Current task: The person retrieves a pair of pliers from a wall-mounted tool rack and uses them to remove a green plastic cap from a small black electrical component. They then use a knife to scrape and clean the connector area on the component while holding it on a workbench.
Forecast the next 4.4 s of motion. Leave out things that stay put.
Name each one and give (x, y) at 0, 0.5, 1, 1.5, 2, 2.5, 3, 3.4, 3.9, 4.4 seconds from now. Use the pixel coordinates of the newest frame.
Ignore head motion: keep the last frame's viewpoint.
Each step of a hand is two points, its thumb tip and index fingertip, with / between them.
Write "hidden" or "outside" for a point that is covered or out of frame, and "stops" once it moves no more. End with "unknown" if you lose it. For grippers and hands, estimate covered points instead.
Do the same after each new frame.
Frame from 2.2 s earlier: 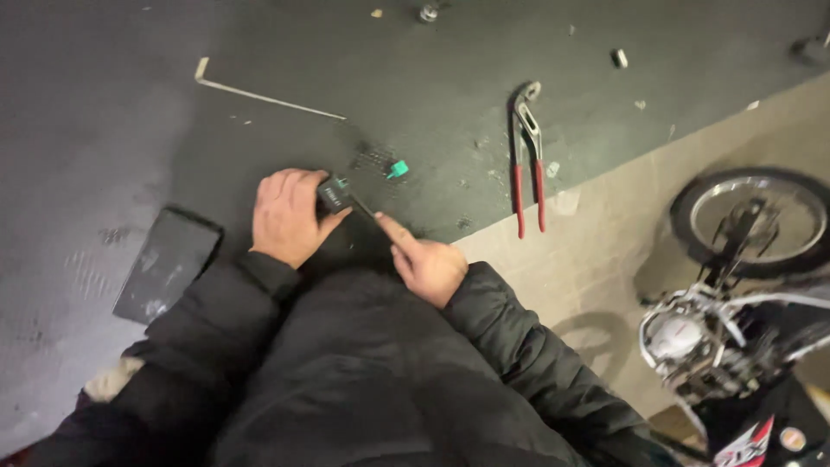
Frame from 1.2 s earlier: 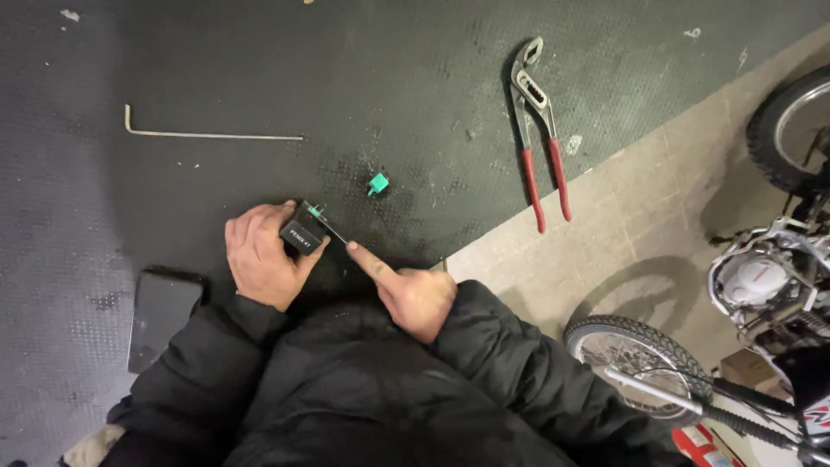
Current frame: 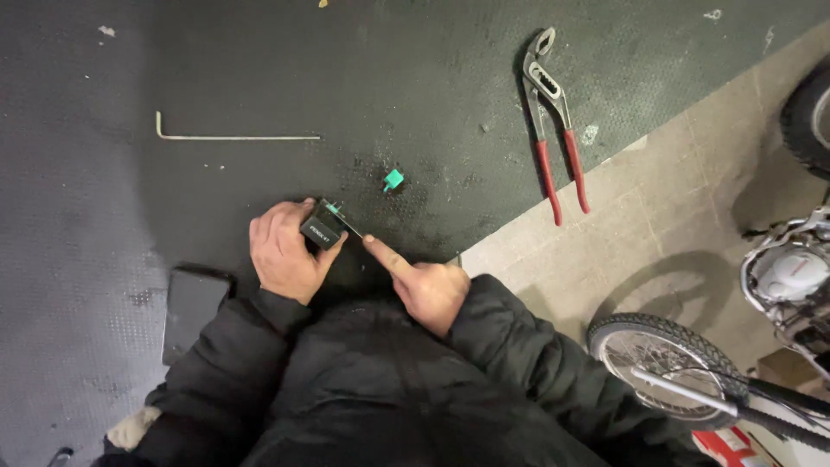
knife with dark handle: (364, 237) (365, 239) (374, 235) (370, 229) (369, 229) (397, 196) (387, 239) (369, 246) (363, 241) (365, 240)
right hand: (398, 277)/(371, 236) (403, 275)/(373, 239) (410, 271)/(372, 232) (416, 272)/(371, 233) (399, 253)/(367, 226) (431, 215)/(378, 196) (407, 268)/(388, 228) (386, 273)/(364, 239) (382, 265)/(359, 234) (385, 266)/(362, 239)

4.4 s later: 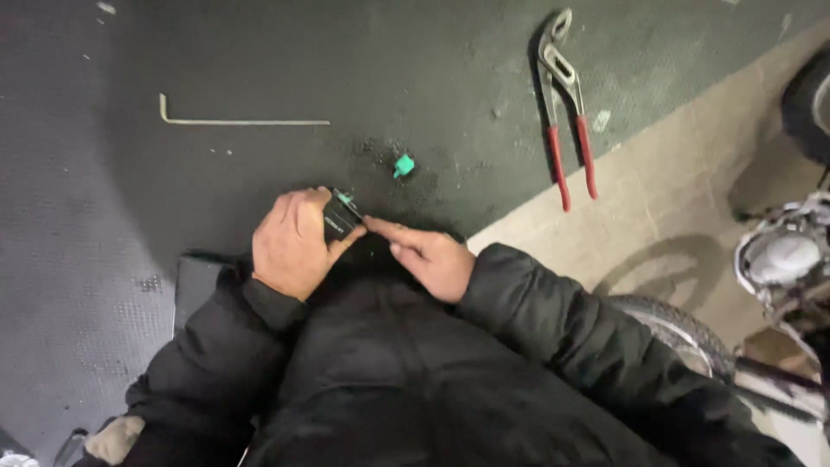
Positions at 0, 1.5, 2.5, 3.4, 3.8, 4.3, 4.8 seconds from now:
small black electrical module with green connector: (341, 215) (341, 219) (337, 222) (330, 371) (272, 458) (270, 455) (257, 403)
knife with dark handle: (373, 227) (373, 231) (391, 170) (443, 281) (391, 340) (364, 332) (348, 303)
left hand: (358, 230)/(325, 197) (357, 233)/(325, 196) (354, 236)/(326, 198) (288, 412)/(342, 289) outside/(322, 321) outside/(311, 347) (98, 459)/(296, 318)
right hand: (395, 253)/(370, 226) (393, 253)/(371, 223) (438, 214)/(384, 179) (460, 285)/(448, 276) (405, 347)/(397, 335) (379, 340)/(382, 332) (361, 317)/(341, 292)

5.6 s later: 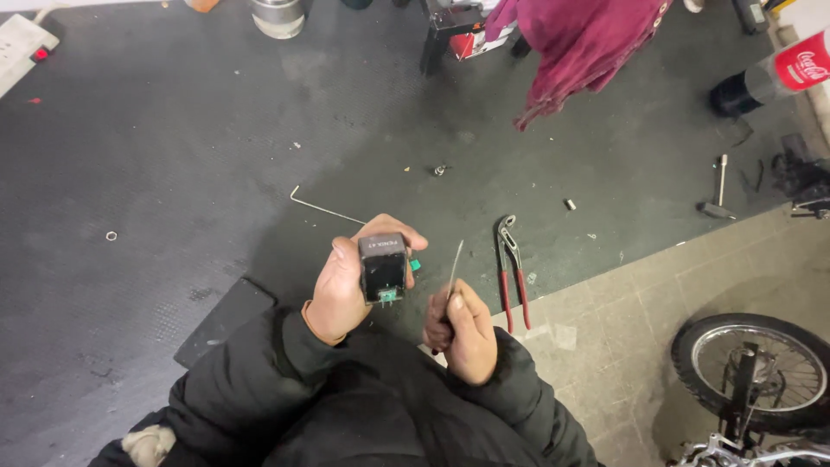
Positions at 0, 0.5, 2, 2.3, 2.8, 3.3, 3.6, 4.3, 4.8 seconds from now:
small black electrical module with green connector: (384, 269) (382, 272) (375, 261) (377, 263) (386, 267) (394, 267) (394, 267) (404, 259) (409, 256)
knife with dark handle: (450, 291) (432, 310) (399, 281) (393, 280) (396, 277) (403, 277) (399, 275) (397, 278) (389, 278)
left hand: (331, 238)/(415, 245) (330, 232)/(407, 247) (370, 262)/(384, 245) (369, 269)/(381, 253) (392, 260)/(389, 256) (394, 262)/(389, 261) (398, 256)/(393, 253) (411, 250)/(409, 244) (418, 246)/(415, 247)
right hand: (459, 296)/(442, 314) (438, 318)/(429, 331) (420, 314)/(405, 280) (420, 312)/(396, 280) (424, 306)/(397, 278) (433, 304)/(400, 280) (430, 302)/(399, 278) (427, 300)/(400, 276) (418, 299)/(392, 276)

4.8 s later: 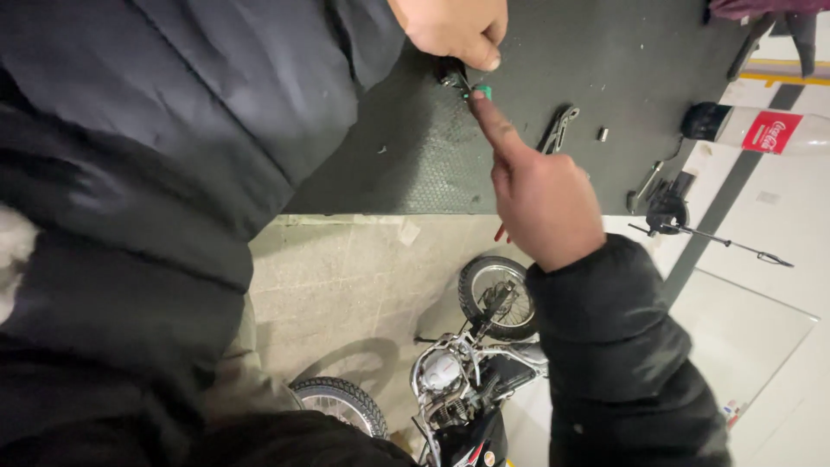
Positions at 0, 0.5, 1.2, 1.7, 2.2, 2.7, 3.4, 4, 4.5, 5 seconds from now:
small black electrical module with green connector: (451, 70) (431, 71) (451, 76) (454, 73) (453, 76) (457, 80) (462, 74) (460, 82) (464, 77) (468, 79)
knife with dark handle: (468, 91) (466, 89) (463, 87) (467, 91) (483, 115) (487, 113) (478, 107) (478, 131) (470, 118) (487, 123)
left hand: (490, 64)/(466, 61) (482, 71)/(467, 66) (490, 73)/(480, 53) (493, 72)/(482, 50) (493, 71)/(482, 58) (498, 73)/(481, 56) (507, 63)/(482, 56) (505, 74)/(486, 56) (505, 72)/(486, 56) (512, 57)/(489, 46)
right hand: (499, 158)/(479, 90) (468, 136)/(442, 78) (488, 158)/(472, 96) (485, 151)/(481, 95) (490, 133)/(498, 112) (493, 124)/(497, 131) (479, 114)/(488, 138) (475, 147)/(474, 160) (476, 127)/(472, 152) (489, 135)/(482, 147)

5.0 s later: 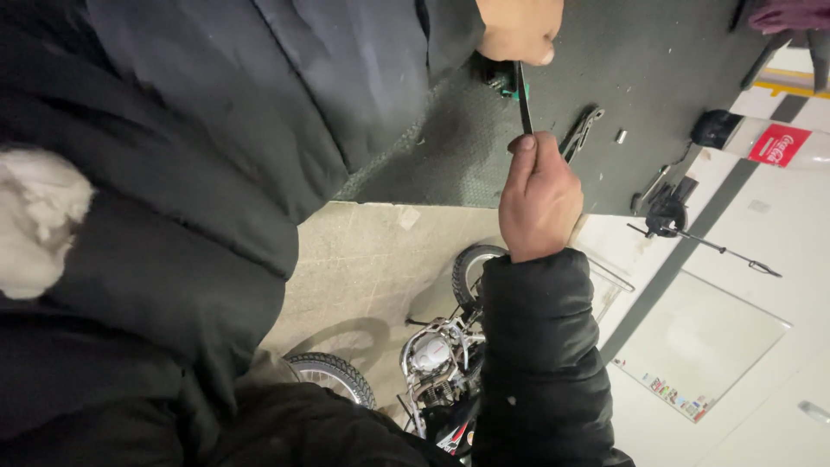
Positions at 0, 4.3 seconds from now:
small black electrical module with green connector: (501, 73) (517, 77)
knife with dark handle: (527, 125) (528, 92)
right hand: (528, 137)/(517, 148) (518, 93)/(512, 108)

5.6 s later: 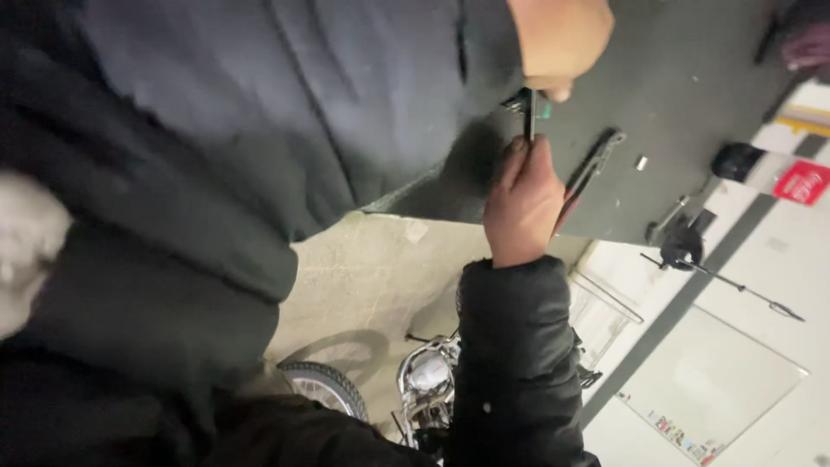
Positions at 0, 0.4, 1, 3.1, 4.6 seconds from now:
small black electrical module with green connector: hidden hidden (510, 108) (491, 84) hidden
knife with dark handle: (530, 134) (499, 119) (520, 140) (509, 121) (516, 93)
right hand: (515, 131)/(513, 138) (494, 117)/(499, 119) (505, 134)/(510, 132) (513, 130)/(496, 152) (513, 99)/(503, 124)

